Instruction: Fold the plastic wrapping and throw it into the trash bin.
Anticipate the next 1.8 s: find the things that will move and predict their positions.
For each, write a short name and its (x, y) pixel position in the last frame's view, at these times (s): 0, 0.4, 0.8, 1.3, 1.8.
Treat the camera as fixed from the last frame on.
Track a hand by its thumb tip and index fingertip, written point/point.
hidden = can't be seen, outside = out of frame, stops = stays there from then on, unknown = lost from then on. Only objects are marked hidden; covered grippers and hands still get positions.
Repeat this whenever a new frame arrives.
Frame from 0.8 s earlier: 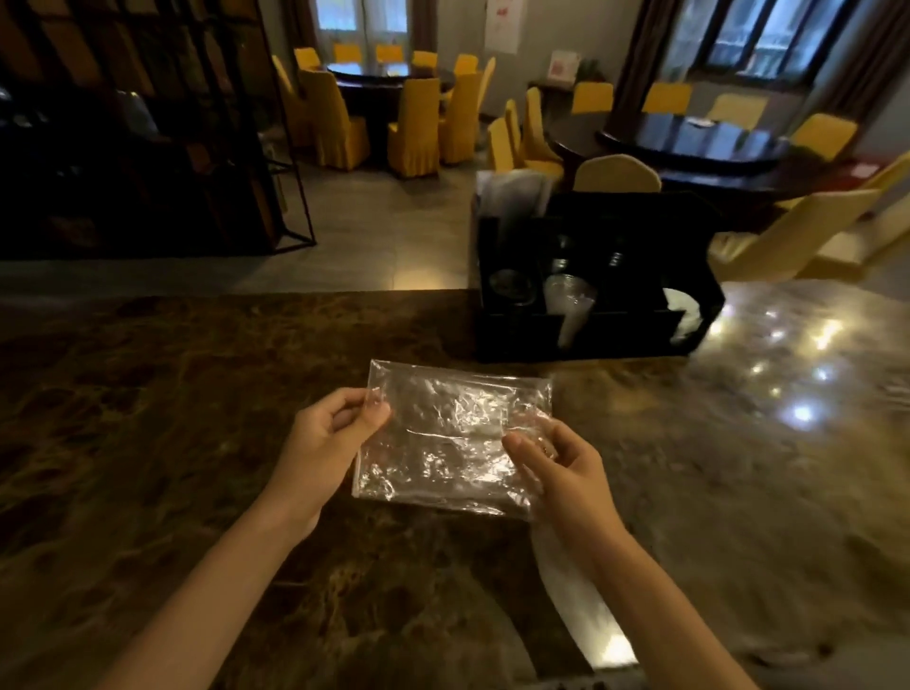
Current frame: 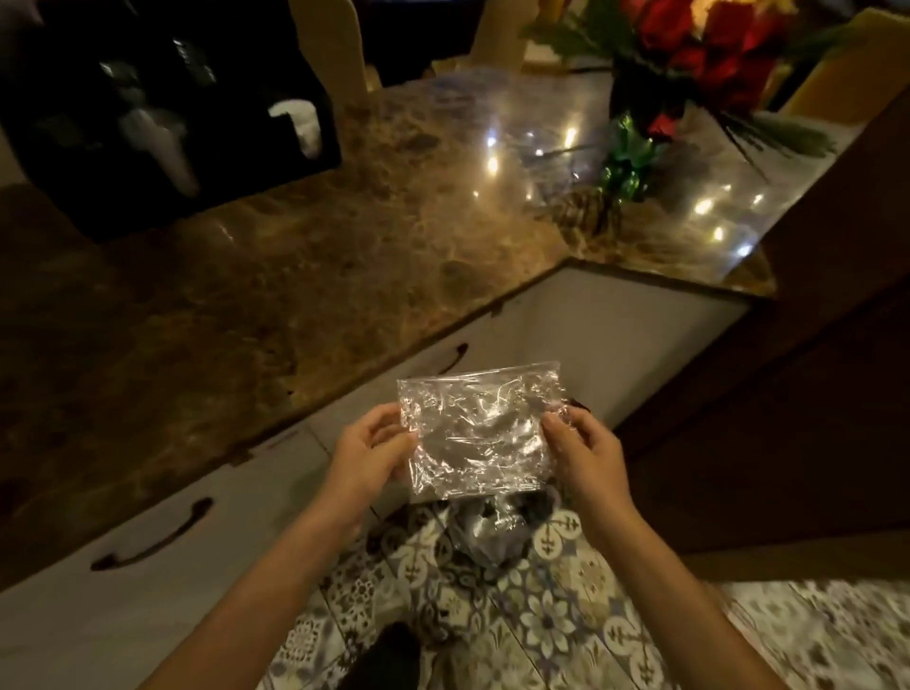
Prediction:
clear plastic wrapping: (481, 431) (523, 478) (512, 505) (511, 517) (497, 504)
left hand: (415, 436)/(410, 410) (476, 481)/(475, 472) (474, 513)/(468, 506) (489, 517)/(491, 514) (461, 518)/(472, 526)
right hand: (547, 417)/(539, 414) (571, 480)/(574, 468) (555, 504)/(552, 493) (549, 504)/(543, 506) (570, 486)/(553, 495)

